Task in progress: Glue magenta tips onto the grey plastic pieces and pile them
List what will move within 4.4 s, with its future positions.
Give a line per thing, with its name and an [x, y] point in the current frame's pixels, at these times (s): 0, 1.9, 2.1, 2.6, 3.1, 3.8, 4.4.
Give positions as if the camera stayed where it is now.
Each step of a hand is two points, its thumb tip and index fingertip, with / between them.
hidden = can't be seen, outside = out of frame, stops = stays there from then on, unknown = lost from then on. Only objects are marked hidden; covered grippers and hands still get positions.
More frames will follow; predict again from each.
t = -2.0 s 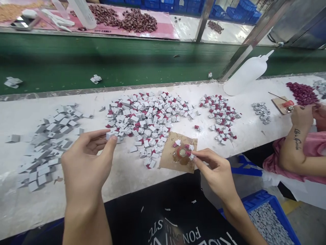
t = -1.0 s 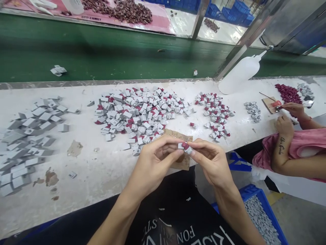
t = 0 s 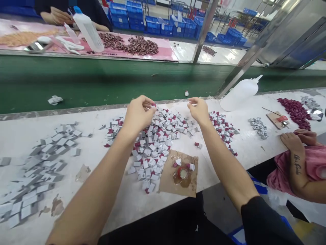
grey piece with magenta tip: [154, 108] [104, 103] stops
grey plastic piece: hidden [83, 153] [104, 154] [132, 161] [159, 169] [175, 163] [188, 168]
grey piece with magenta tip: [186, 93] hidden [203, 171] [198, 182] [195, 182] [204, 177] [205, 178]
left hand: [156, 108]/[155, 107] [89, 155]/[87, 150] [104, 155]/[103, 152] [134, 161]/[128, 158] [165, 175]/[160, 160] [182, 165]/[176, 159] [197, 173]/[191, 166]

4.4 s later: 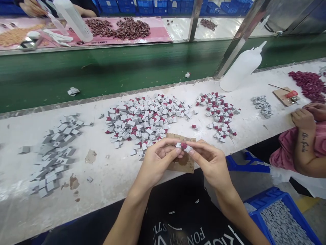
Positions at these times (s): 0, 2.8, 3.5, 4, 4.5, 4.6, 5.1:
grey plastic piece: hidden hidden hidden hidden hidden [86, 158] [123, 163]
grey piece with magenta tip: hidden hidden hidden [150, 98] [203, 142] [204, 144] [205, 150]
left hand: [186, 148]/[184, 144] [83, 154]/[82, 149] [75, 166]/[64, 162] [76, 168]/[72, 159] [80, 162]/[80, 157] [90, 160]/[88, 156] [124, 169]/[123, 163]

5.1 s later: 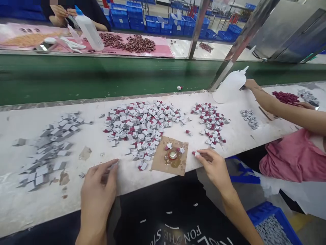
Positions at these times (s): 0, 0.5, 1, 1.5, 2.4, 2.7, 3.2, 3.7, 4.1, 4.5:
grey plastic piece: [117, 162] [128, 162] [151, 158] [158, 155] [168, 155] [166, 156] [159, 154] [126, 148] hidden hidden
grey piece with magenta tip: [196, 154] [191, 156] [179, 155] [179, 154] [174, 157] [173, 157] [166, 154] [191, 134] [192, 143] [190, 145]
grey plastic piece: hidden hidden hidden hidden hidden hidden hidden hidden [57, 171] [82, 155]
left hand: [117, 167]/[117, 162] [134, 163]/[128, 161] [157, 159]/[153, 156] [164, 155]/[161, 152] [173, 157]/[172, 154] [171, 158]/[172, 155] [159, 153]/[159, 150] [127, 148]/[127, 148] [68, 167]/[63, 164] [81, 162]/[82, 159]
right hand: [195, 153]/[194, 153] [193, 158]/[190, 154] [181, 158]/[177, 154] [181, 157]/[177, 152] [175, 158]/[171, 153] [174, 157]/[170, 154] [174, 150]/[171, 144] [187, 136]/[189, 134] [191, 144]/[190, 143] [188, 148]/[189, 145]

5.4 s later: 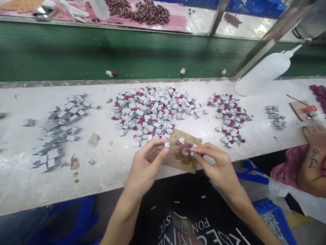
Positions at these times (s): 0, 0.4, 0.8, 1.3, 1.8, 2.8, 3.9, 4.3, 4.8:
grey piece with magenta tip: [191, 150] [198, 137] [193, 138] [169, 105] [121, 40] [69, 65] stops
grey plastic piece: [167, 144] [185, 137] [185, 137] [168, 109] hidden hidden hidden hidden hidden
grey piece with magenta tip: [111, 73] [111, 73] [111, 73] [111, 73] [111, 73] [55, 36] hidden hidden hidden
grey piece with magenta tip: [224, 71] [224, 71] [224, 71] [224, 71] [224, 71] [190, 65] [194, 135] [190, 153] [193, 155]
left hand: [170, 146]/[169, 142] [191, 139]/[188, 135] [192, 138]/[191, 135] [174, 112]/[174, 109] [135, 64]/[133, 64] [85, 64]/[83, 66] [183, 136]/[180, 134] [95, 141]/[82, 138] [76, 134]/[72, 132]
right hand: [195, 154]/[189, 152] [200, 141]/[198, 136] [192, 141]/[189, 136] [171, 111]/[171, 108] [155, 76]/[151, 69] [191, 83]/[190, 83] [196, 138]/[194, 135] [195, 155]/[190, 155] [195, 157]/[191, 155]

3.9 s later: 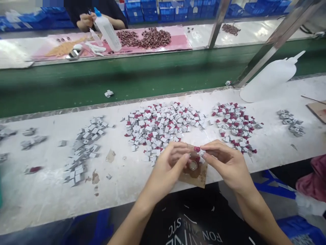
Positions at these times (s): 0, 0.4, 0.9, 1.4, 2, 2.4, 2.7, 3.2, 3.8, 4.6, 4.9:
grey piece with magenta tip: [200, 152] [198, 169] [197, 172] [199, 160] [195, 156] [195, 156] [193, 133] [151, 87] [131, 90] stops
grey plastic piece: hidden hidden [96, 151] [134, 159] [182, 153] [189, 155] [189, 132] hidden hidden hidden hidden
grey piece with magenta tip: [228, 83] [228, 83] [228, 83] [228, 83] [228, 83] [228, 83] [228, 83] [228, 83] [198, 79] [177, 108] [202, 143]
grey plastic piece: hidden hidden hidden hidden hidden hidden hidden hidden hidden [107, 126] [119, 139]
left hand: [189, 152]/[187, 149] [114, 157]/[104, 154] [100, 151]/[96, 149] [136, 159]/[135, 155] [187, 156]/[184, 149] [196, 158]/[193, 153] [196, 136]/[194, 128] [156, 80]/[151, 80] [178, 93]/[180, 83] [106, 128]/[112, 124] [122, 140]/[120, 139]
right hand: [202, 154]/[200, 151] [203, 170]/[199, 170] [204, 171]/[200, 169] [201, 161]/[199, 158] [197, 157]/[194, 152] [197, 159]/[194, 154] [196, 137]/[192, 128] [219, 114]/[217, 110] [193, 94]/[192, 92] [197, 120]/[200, 116] [210, 148]/[211, 146]

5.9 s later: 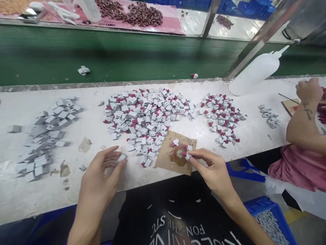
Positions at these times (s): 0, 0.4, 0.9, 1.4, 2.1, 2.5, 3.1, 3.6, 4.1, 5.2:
grey piece with magenta tip: [186, 156] [185, 157] [187, 140] [181, 140] [123, 63] [87, 60] stops
grey plastic piece: [121, 158] [120, 161] [167, 139] [173, 142] hidden hidden hidden hidden hidden hidden
grey piece with magenta tip: [194, 76] [194, 76] [194, 76] [194, 76] [161, 69] [197, 130] [199, 150] [195, 151] [187, 153] [184, 133]
grey plastic piece: hidden hidden hidden hidden hidden hidden hidden hidden [102, 131] [172, 135]
left hand: [124, 159]/[119, 149] [128, 161]/[121, 158] [175, 144]/[173, 137] [180, 145]/[181, 141] [131, 69]/[126, 70] [98, 91]/[97, 87] [65, 119]/[63, 121] [78, 120]/[76, 120] [104, 133]/[106, 131] [178, 136]/[179, 133]
right hand: [189, 157]/[186, 155] [191, 156]/[188, 153] [182, 144]/[179, 137] [180, 146]/[177, 140] [161, 75]/[159, 74] [199, 125]/[196, 126] [202, 155]/[202, 151] [198, 154]/[197, 152] [189, 156]/[186, 155] [184, 138]/[184, 131]

